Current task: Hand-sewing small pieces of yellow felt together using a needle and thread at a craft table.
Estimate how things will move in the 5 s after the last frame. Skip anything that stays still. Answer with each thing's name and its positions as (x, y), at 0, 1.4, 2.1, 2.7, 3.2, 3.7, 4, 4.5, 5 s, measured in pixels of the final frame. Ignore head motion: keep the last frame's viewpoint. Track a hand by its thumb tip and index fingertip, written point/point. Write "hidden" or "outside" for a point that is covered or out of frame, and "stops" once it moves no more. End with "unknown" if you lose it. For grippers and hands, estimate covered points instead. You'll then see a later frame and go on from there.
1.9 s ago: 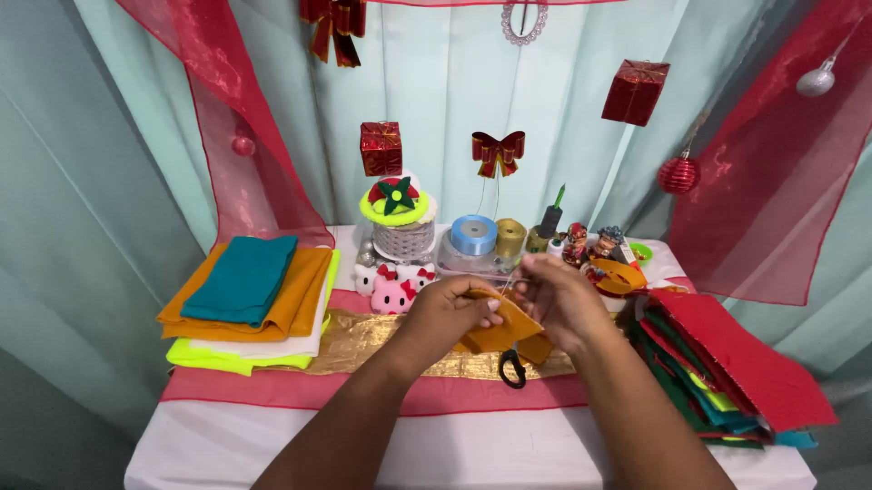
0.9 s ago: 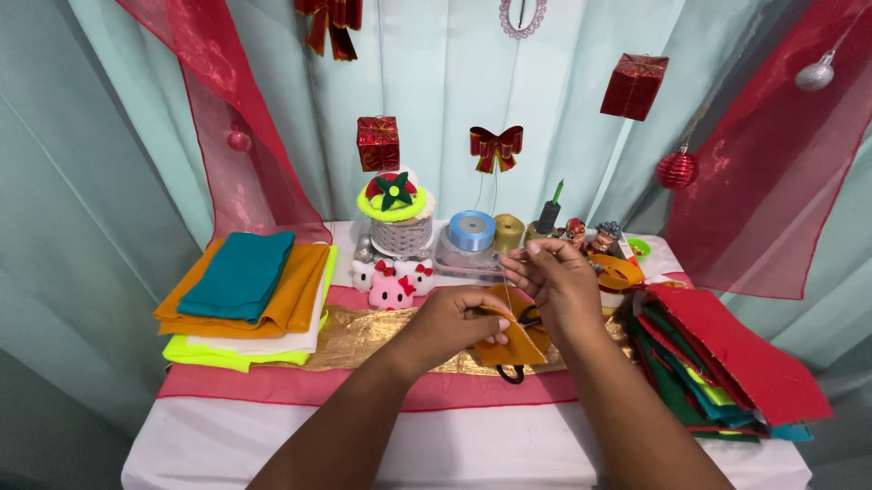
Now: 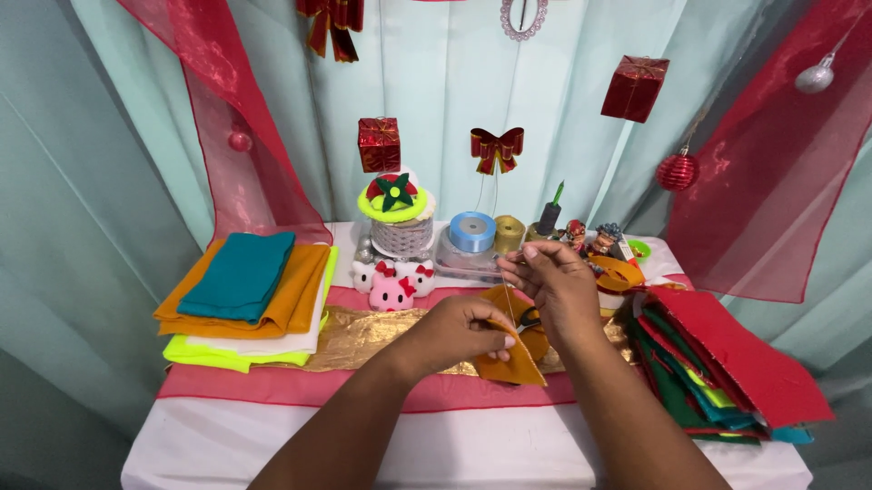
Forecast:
small yellow felt piece: (512, 359) (477, 295) (478, 294) (470, 284) stops
sewing needle with white thread: (522, 256) (481, 281) stops
left hand: (509, 346)/(516, 334) (470, 281)/(477, 276) (476, 283)/(477, 274) (476, 280)/(478, 270) stops
right hand: (528, 248)/(526, 245) (492, 280)/(487, 274) (489, 279)/(486, 274) (486, 290)/(486, 271) (484, 281)/(482, 283) stops

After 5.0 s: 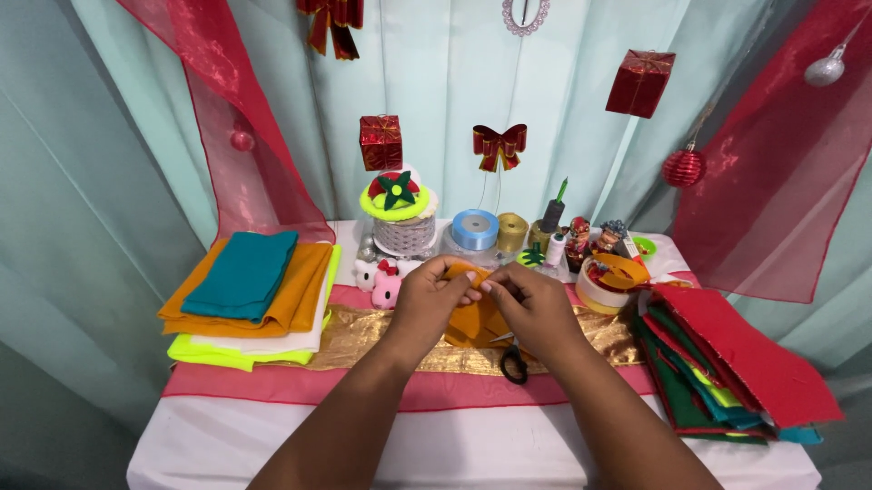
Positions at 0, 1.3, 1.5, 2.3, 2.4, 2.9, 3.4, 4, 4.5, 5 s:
small yellow felt piece: (477, 286) (475, 286) (486, 295) (502, 324) (502, 325) (501, 327) (501, 328) (503, 335) (507, 346) (507, 347)
sewing needle with white thread: (481, 283) (485, 278) (508, 260) (534, 255) (538, 254) (529, 253) stops
left hand: (474, 275)/(479, 266) (484, 284)/(493, 274) (481, 280)/(486, 270) (492, 300)/(498, 288) (495, 300)/(501, 289) (498, 311)/(503, 294) (489, 295)/(501, 299) (490, 299)/(505, 301) (506, 328)/(517, 314) (503, 320)/(514, 312)
right hand: (487, 281)/(487, 282) (484, 282)/(502, 253) (517, 251)/(501, 264) (546, 243)/(542, 243) (553, 240)/(550, 240) (539, 244)/(534, 245) (539, 246)/(534, 246) stops

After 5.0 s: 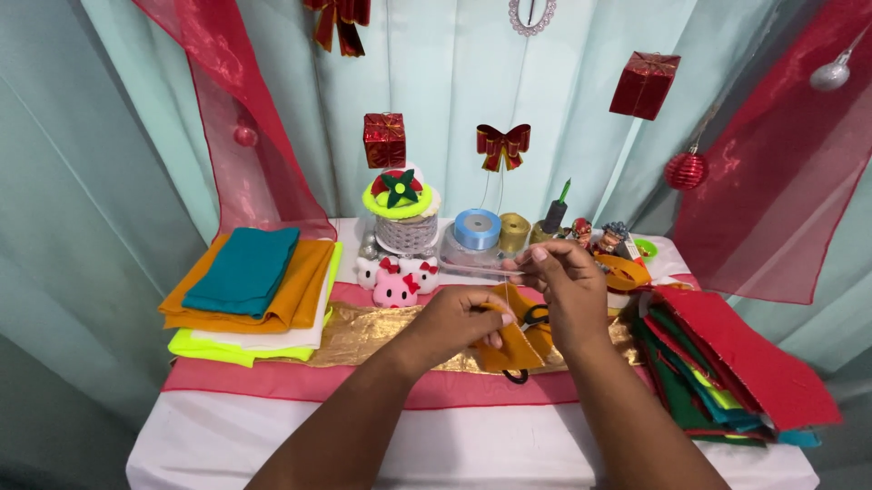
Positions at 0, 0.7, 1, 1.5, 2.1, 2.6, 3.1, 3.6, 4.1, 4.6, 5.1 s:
small yellow felt piece: (510, 346) (512, 353) (511, 358) (515, 361) (515, 361) (517, 364) (516, 358) (503, 323) (479, 293) stops
sewing needle with white thread: (529, 257) (533, 260) (537, 257) (534, 258) (532, 258) (536, 258) (580, 248) (558, 253) (500, 281) (518, 262) (484, 278)
left hand: (506, 319)/(517, 311) (505, 320)/(512, 330) (506, 324)/(513, 334) (511, 339)/(517, 341) (507, 332)/(516, 338) (508, 336)/(517, 342) (506, 325)/(516, 329) (491, 298)/(498, 294) (473, 273)/(477, 270) stops
right hand: (538, 249)/(533, 248) (542, 251)/(535, 249) (546, 250)/(541, 248) (543, 248)/(538, 248) (541, 251)/(534, 249) (548, 249)/(541, 248) (601, 244)/(593, 240) (574, 244)/(568, 244) (505, 274)/(497, 267) (523, 260)/(522, 254) (498, 280)/(487, 268)

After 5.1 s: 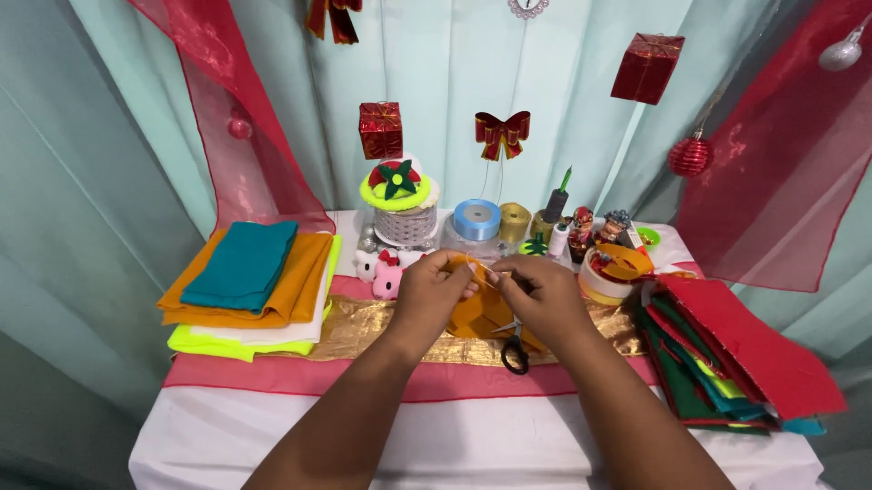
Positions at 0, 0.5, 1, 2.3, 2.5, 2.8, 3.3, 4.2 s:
left hand: (474, 269)/(478, 264) (476, 271)/(481, 264) (472, 270)/(478, 262) (476, 273)/(474, 269) (475, 273)/(474, 267) (476, 272)/(474, 258) (479, 277)/(483, 267) (490, 286)/(482, 255)

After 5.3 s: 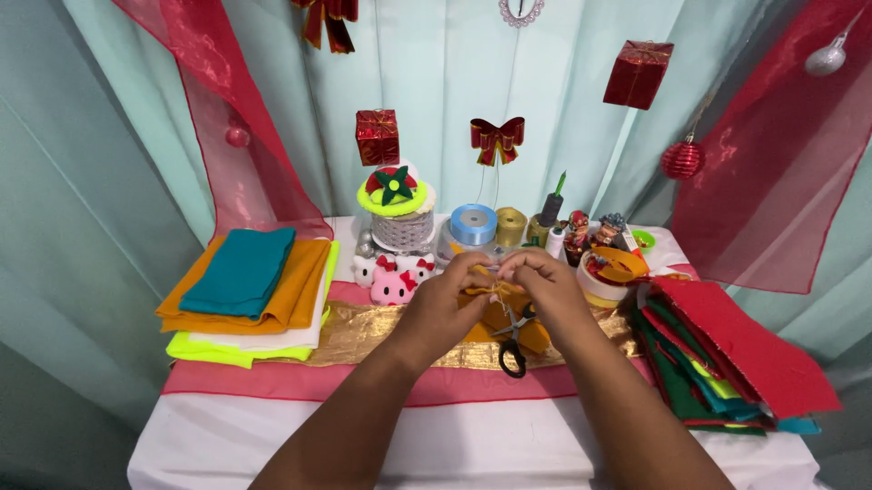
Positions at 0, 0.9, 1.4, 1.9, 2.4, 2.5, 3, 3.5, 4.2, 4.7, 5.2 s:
small yellow felt piece: (485, 290) (497, 296) (500, 290) (500, 289) (502, 286) (502, 287) (507, 312) (502, 302) (476, 282) (470, 256) (473, 256)
sewing needle with white thread: (497, 276) (528, 246) (555, 233) (576, 231) (584, 228) (583, 228) (587, 227) (584, 228) (484, 270) (486, 270) (474, 277)
left hand: (491, 301)/(494, 265) (496, 312)/(502, 278) (491, 304)/(501, 286) (490, 300)/(495, 290) (491, 294)/(493, 285) (490, 293)/(492, 285) (494, 295)/(499, 286) (487, 288)/(490, 280) (474, 268)/(477, 260) (456, 264)/(460, 255) (461, 261)/(465, 251)
right hand: (511, 276)/(499, 276) (546, 240)/(545, 243) (567, 233)/(557, 228) (588, 232)/(576, 228) (597, 228)/(586, 225) (600, 228)/(587, 226) (603, 225)/(592, 220) (604, 226)/(593, 221) (491, 270)/(481, 268) (496, 278)/(488, 263) (482, 283)/(474, 275)

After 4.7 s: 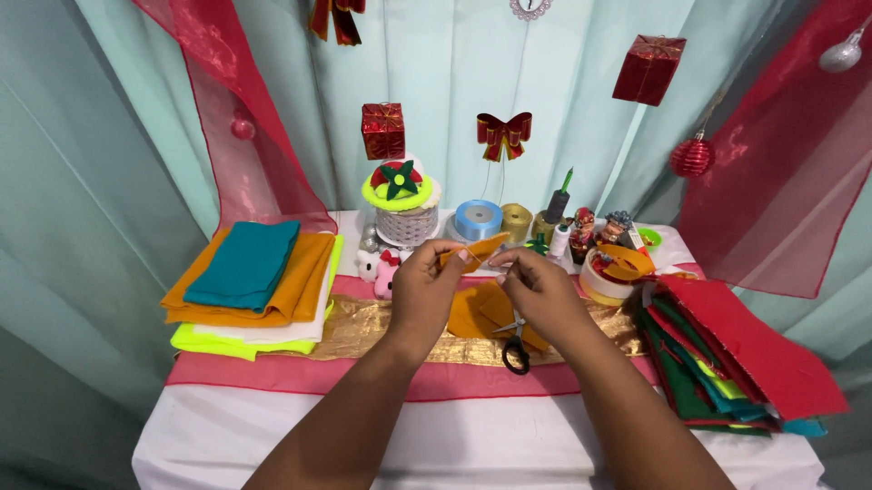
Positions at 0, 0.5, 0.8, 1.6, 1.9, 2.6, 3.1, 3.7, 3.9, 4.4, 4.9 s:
small yellow felt piece: (476, 252) (478, 252) (484, 258) (483, 261) (483, 260) (479, 262) (468, 249) (464, 249) (467, 251) (476, 271) (476, 264)
left hand: (461, 260)/(465, 251) (466, 257)/(470, 247) (475, 263)/(478, 254) (476, 264)/(481, 258) (477, 265)/(482, 257) (483, 272)/(486, 262) (468, 260)/(474, 252) (470, 264)/(474, 254) (476, 270)/(481, 261) (487, 284)/(497, 274) (489, 280)/(501, 271)
right hand: (501, 274)/(493, 258) (486, 279)/(478, 271) (487, 277)/(479, 270) (488, 272)/(487, 275) (487, 272)/(486, 276) (491, 272)/(491, 275) (495, 264)/(492, 255) (479, 272)/(485, 259) (490, 269)/(490, 264) (501, 262)/(499, 266) (503, 266)/(502, 257)

